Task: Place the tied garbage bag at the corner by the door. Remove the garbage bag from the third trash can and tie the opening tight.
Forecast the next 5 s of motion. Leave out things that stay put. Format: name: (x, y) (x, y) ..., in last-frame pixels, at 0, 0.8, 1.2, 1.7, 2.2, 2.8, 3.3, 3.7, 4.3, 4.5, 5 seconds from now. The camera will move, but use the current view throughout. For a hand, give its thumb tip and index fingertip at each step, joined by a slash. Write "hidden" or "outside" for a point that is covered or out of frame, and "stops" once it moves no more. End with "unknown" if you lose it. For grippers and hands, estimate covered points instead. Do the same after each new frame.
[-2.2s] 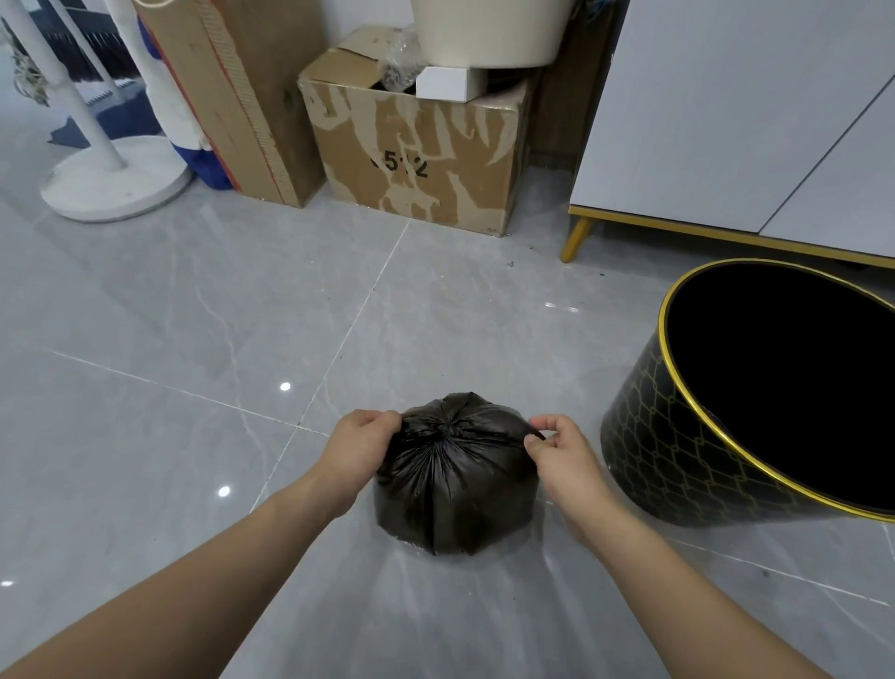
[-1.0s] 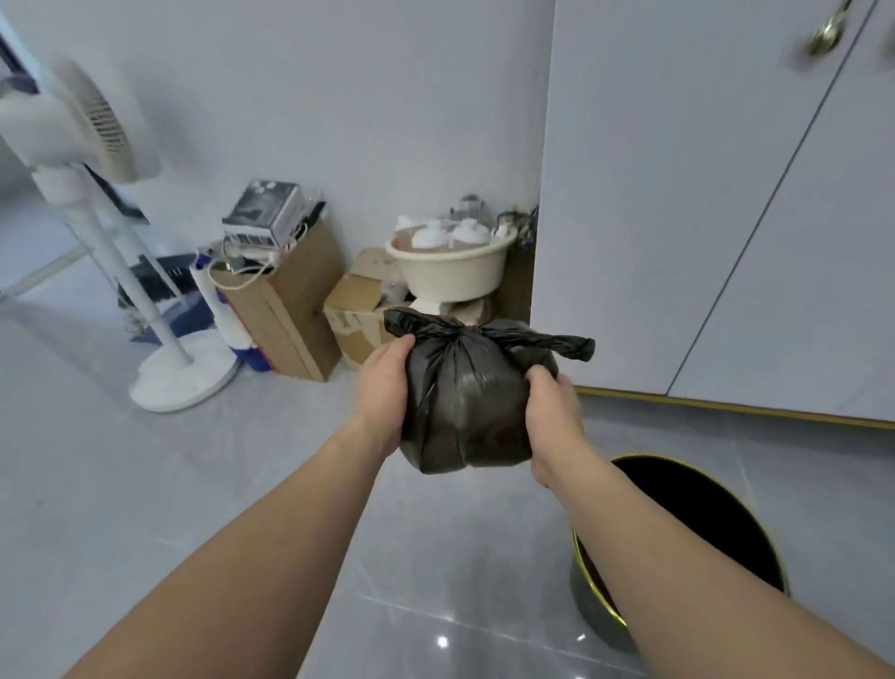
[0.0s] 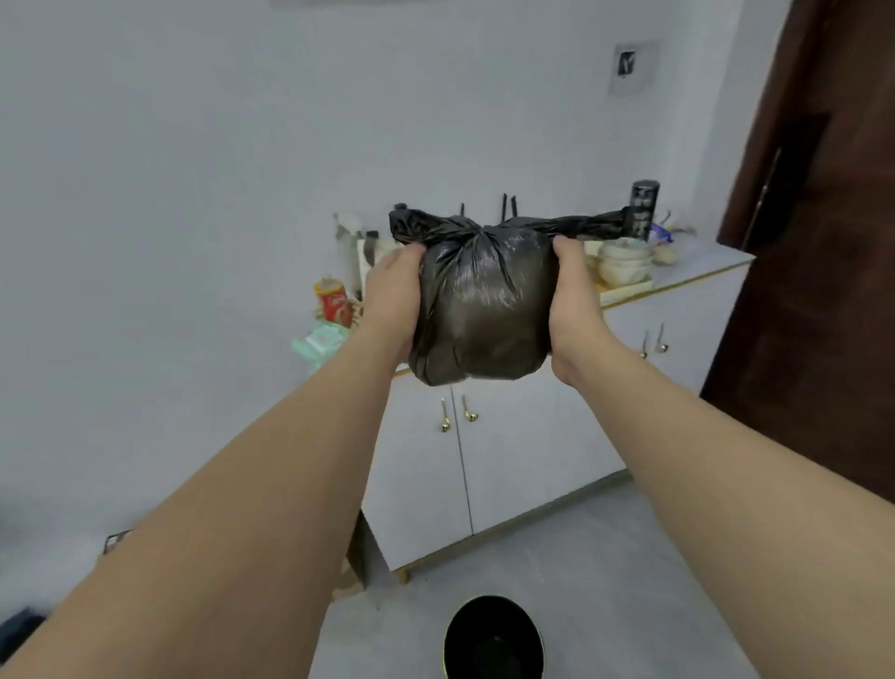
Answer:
large black garbage bag: (484, 304) outside outside outside outside outside outside outside outside outside hidden
left hand: (431, 252)/(440, 264) outside outside outside outside outside outside outside outside outside/(860, 336) (312, 538)/(277, 508)

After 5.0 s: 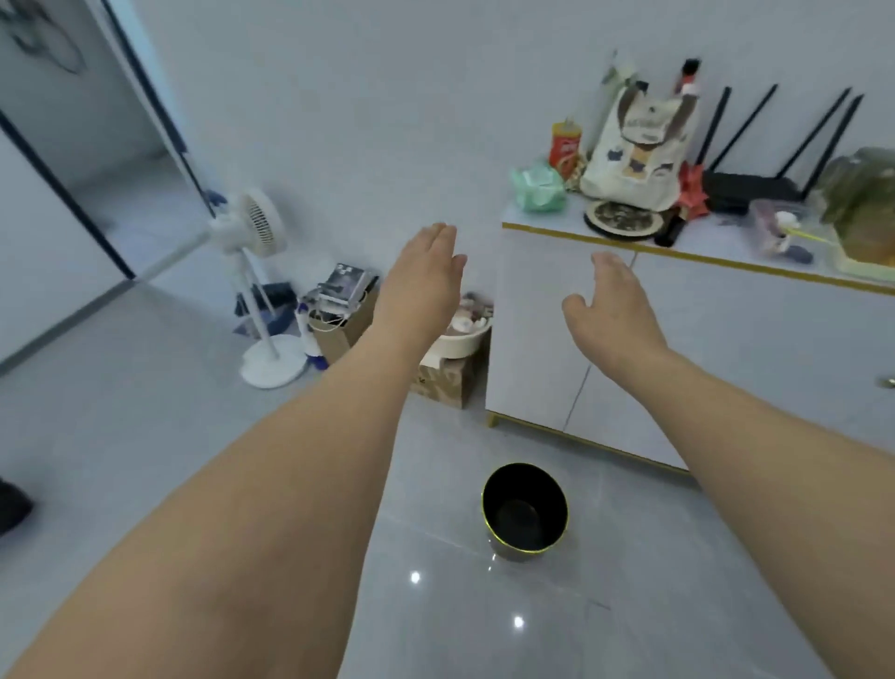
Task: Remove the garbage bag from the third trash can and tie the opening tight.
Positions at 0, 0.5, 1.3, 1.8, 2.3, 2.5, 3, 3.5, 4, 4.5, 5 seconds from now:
small black garbage bag: (11, 507) (11, 507) (11, 507) (11, 507) (11, 507) (11, 507) (11, 507) outside outside outside outside
left hand: (456, 257)/(445, 231) (49, 325)/(26, 310) outside outside outside outside outside outside outside outside outside
right hand: (577, 295)/(599, 259) (210, 304)/(206, 275) outside outside outside outside outside/(17, 487) outside outside outside outside

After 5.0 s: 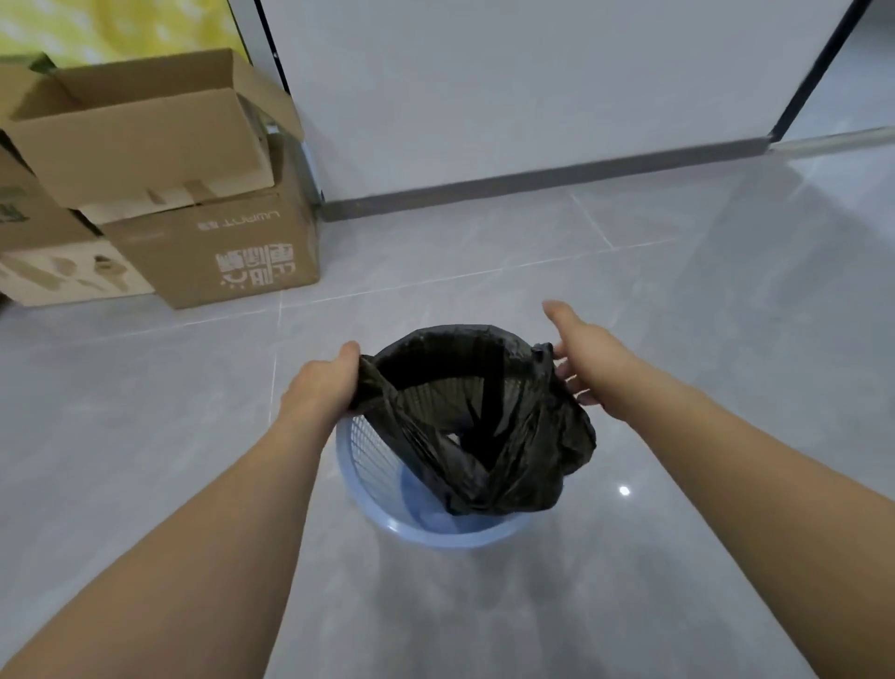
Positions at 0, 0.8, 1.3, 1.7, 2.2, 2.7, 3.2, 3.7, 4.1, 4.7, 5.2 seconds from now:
small black garbage bag: (478, 417) (604, 315) (882, 357) outside (863, 454) (893, 503) (887, 490) outside (873, 482) (837, 506) (801, 589)
right hand: (542, 310)/(548, 358) (709, 210)/(721, 211) outside outside outside/(877, 382) outside outside outside (894, 503)/(884, 418) outside (876, 642)/outside

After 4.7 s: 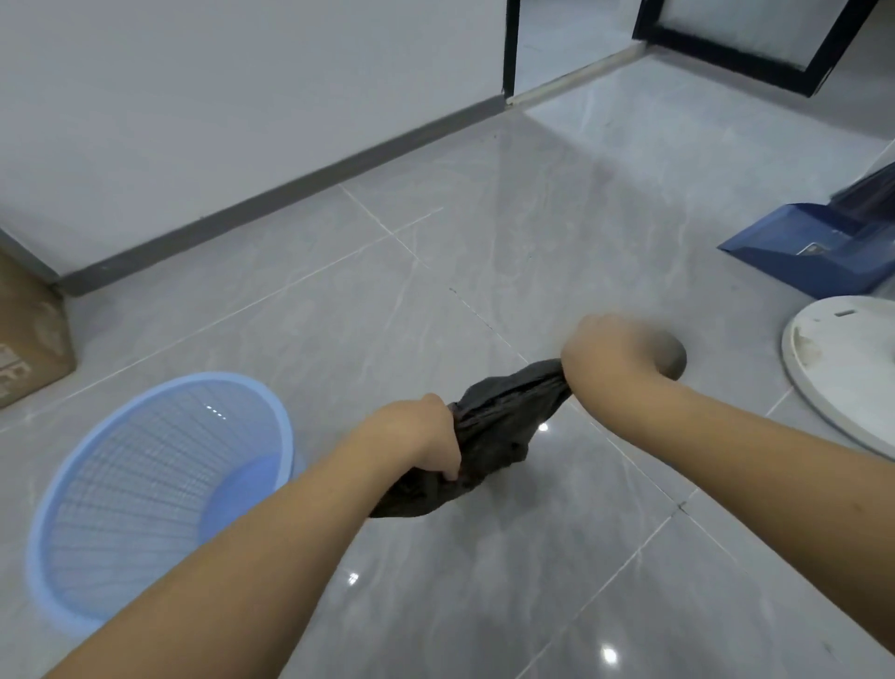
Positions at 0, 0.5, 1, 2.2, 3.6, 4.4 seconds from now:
small black garbage bag: (492, 427) (488, 507) (473, 416) (497, 481) (463, 450) (479, 470)
left hand: (454, 468)/(434, 431) (453, 591)/(438, 611) (424, 465)/(424, 454) (440, 533)/(423, 529) (420, 427)/(433, 430) (472, 432)/(439, 397)
right hand: (599, 362)/(595, 346) (565, 518)/(573, 559) (545, 385)/(537, 423) (500, 406)/(488, 408) (513, 444)/(507, 430) (511, 437)/(502, 430)

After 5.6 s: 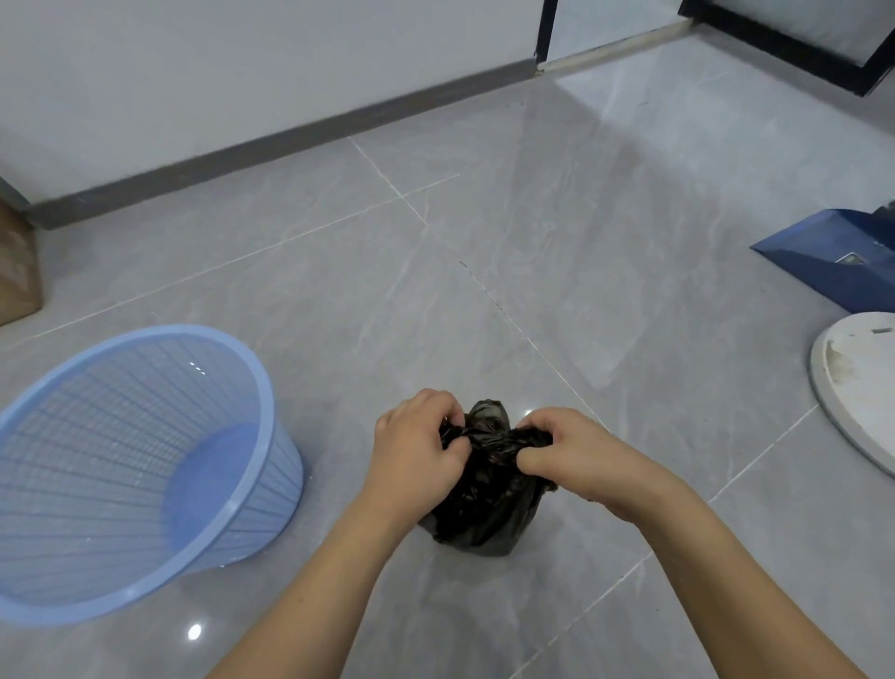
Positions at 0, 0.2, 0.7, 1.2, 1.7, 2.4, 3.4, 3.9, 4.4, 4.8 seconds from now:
small black garbage bag: (489, 487) (487, 491) (482, 497) (492, 477) (462, 473) (490, 458) (486, 503) (495, 507) stops
left hand: (462, 438)/(463, 427) (452, 436)/(467, 418) (440, 443)/(476, 439) (495, 488)/(487, 456) (345, 437)/(362, 446) (458, 471)/(447, 483) (472, 458)/(481, 455) (485, 458)/(489, 462) (469, 457)/(463, 459) (462, 459)/(459, 461)
right hand: (520, 458)/(515, 459) (506, 457)/(537, 471) (516, 462)/(498, 472) (519, 433)/(524, 447) (527, 429)/(563, 495) (483, 436)/(466, 439) (499, 442)/(486, 456) (506, 442)/(495, 466) (508, 440)/(516, 457) (489, 458)/(504, 469)

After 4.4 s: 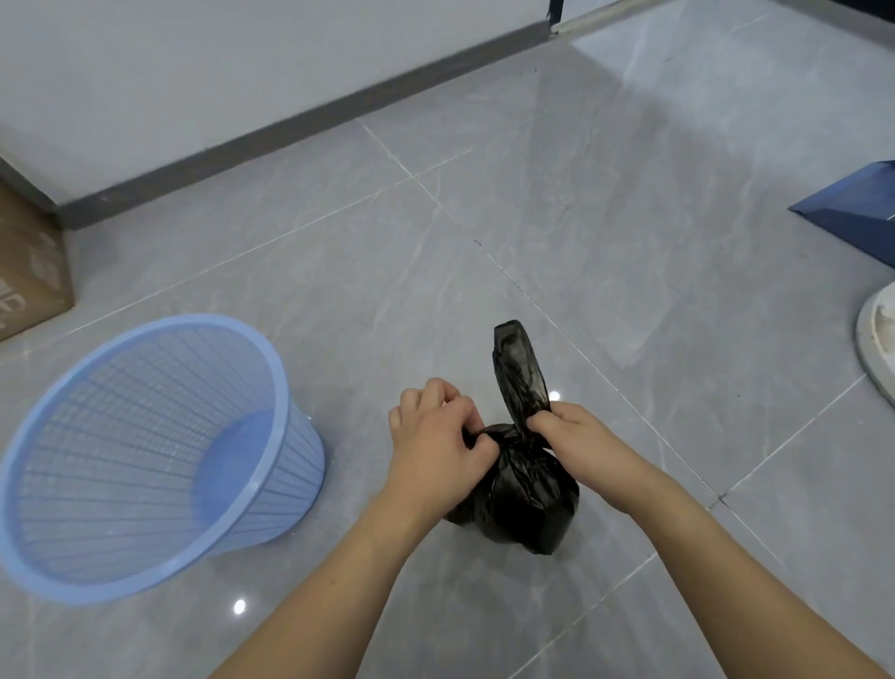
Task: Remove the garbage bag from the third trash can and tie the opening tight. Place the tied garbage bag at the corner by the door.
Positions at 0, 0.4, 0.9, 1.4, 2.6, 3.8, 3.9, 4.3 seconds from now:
left hand: (486, 438)/(480, 440) (479, 440)/(476, 442) (466, 444)/(472, 432) (472, 445)/(479, 426) (462, 438)/(473, 436) unknown
right hand: (526, 420)/(535, 437) (507, 439)/(522, 449) (507, 454)/(494, 461) (511, 447)/(495, 450) (525, 390)/(507, 442) unknown

